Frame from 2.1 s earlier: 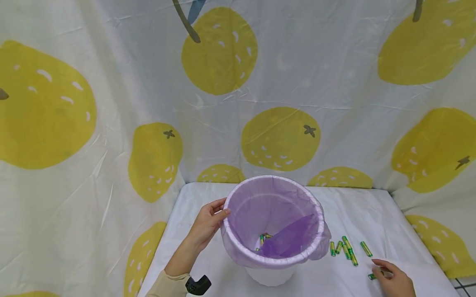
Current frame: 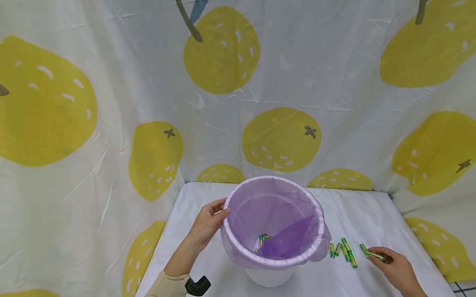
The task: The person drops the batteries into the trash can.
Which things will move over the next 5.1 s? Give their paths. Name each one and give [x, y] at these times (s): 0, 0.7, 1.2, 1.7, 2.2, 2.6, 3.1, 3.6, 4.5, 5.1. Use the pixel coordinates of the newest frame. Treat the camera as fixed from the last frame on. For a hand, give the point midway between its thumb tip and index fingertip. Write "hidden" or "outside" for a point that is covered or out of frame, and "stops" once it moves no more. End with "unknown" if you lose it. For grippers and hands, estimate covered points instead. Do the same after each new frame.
green and yellow battery: [374, 255] [363, 231] [355, 220] [346, 211] [328, 200] [307, 198] [281, 253] hidden hidden hidden
right hand: [374, 254] [363, 232] [354, 221] [346, 212] [328, 203] [308, 202] [301, 210] [309, 209] [328, 212] [339, 214]

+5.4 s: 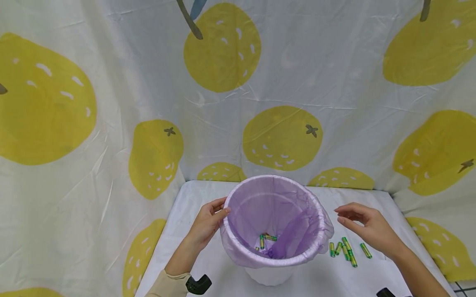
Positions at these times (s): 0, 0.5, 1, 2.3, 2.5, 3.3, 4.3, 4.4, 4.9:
green and yellow battery: [366, 250] [366, 250] [366, 250] [366, 250] [367, 251] hidden [373, 240] [373, 238] [368, 222]
right hand: [343, 217] [349, 222] [354, 225] [373, 254] [373, 253] unknown

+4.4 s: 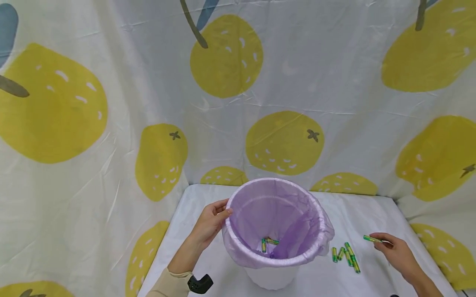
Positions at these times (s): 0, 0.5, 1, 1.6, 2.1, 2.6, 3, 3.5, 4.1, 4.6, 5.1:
green and yellow battery: [373, 239] [366, 222] [356, 206] [323, 196] [308, 196] hidden hidden hidden hidden hidden hidden
right hand: [379, 239] [372, 223] [362, 207] [331, 198] [315, 197] [311, 197] [318, 198] [331, 200] [340, 204] [349, 209] [355, 215]

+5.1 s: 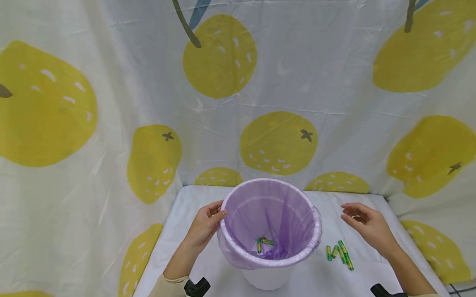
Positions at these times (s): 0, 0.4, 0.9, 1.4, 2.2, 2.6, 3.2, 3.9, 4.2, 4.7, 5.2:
green and yellow battery: [349, 262] [349, 262] [349, 262] [349, 262] [349, 261] [351, 262] [357, 263] [347, 247] [344, 239] [341, 232] [339, 211]
right hand: [349, 213] [352, 219] [353, 231] [353, 243] [359, 265] [361, 267] [366, 265] [359, 250] [356, 241] [351, 233] [351, 216]

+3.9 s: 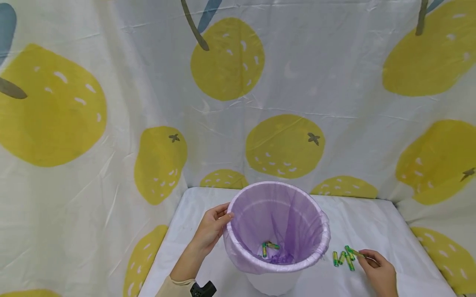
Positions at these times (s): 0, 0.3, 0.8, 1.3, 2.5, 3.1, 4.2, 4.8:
green and yellow battery: [355, 252] [352, 244] [349, 237] [348, 216] [292, 204] [275, 262] stops
right hand: [367, 256] [364, 247] [359, 238] [360, 221] [303, 207] [299, 201] [323, 204] [336, 208]

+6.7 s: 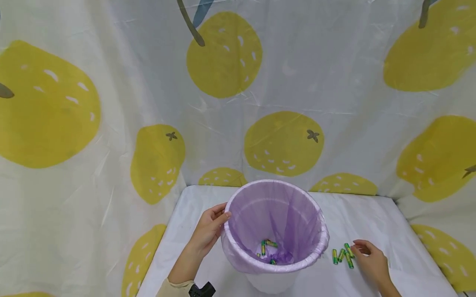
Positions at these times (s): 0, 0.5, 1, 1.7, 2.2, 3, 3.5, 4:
green and yellow battery: [349, 250] [349, 250] [352, 249] [355, 246] [354, 233] [353, 222] [352, 218] [350, 207]
right hand: [360, 246] [362, 256] [364, 253] [365, 248] [365, 233] [361, 223] [361, 218] [361, 209]

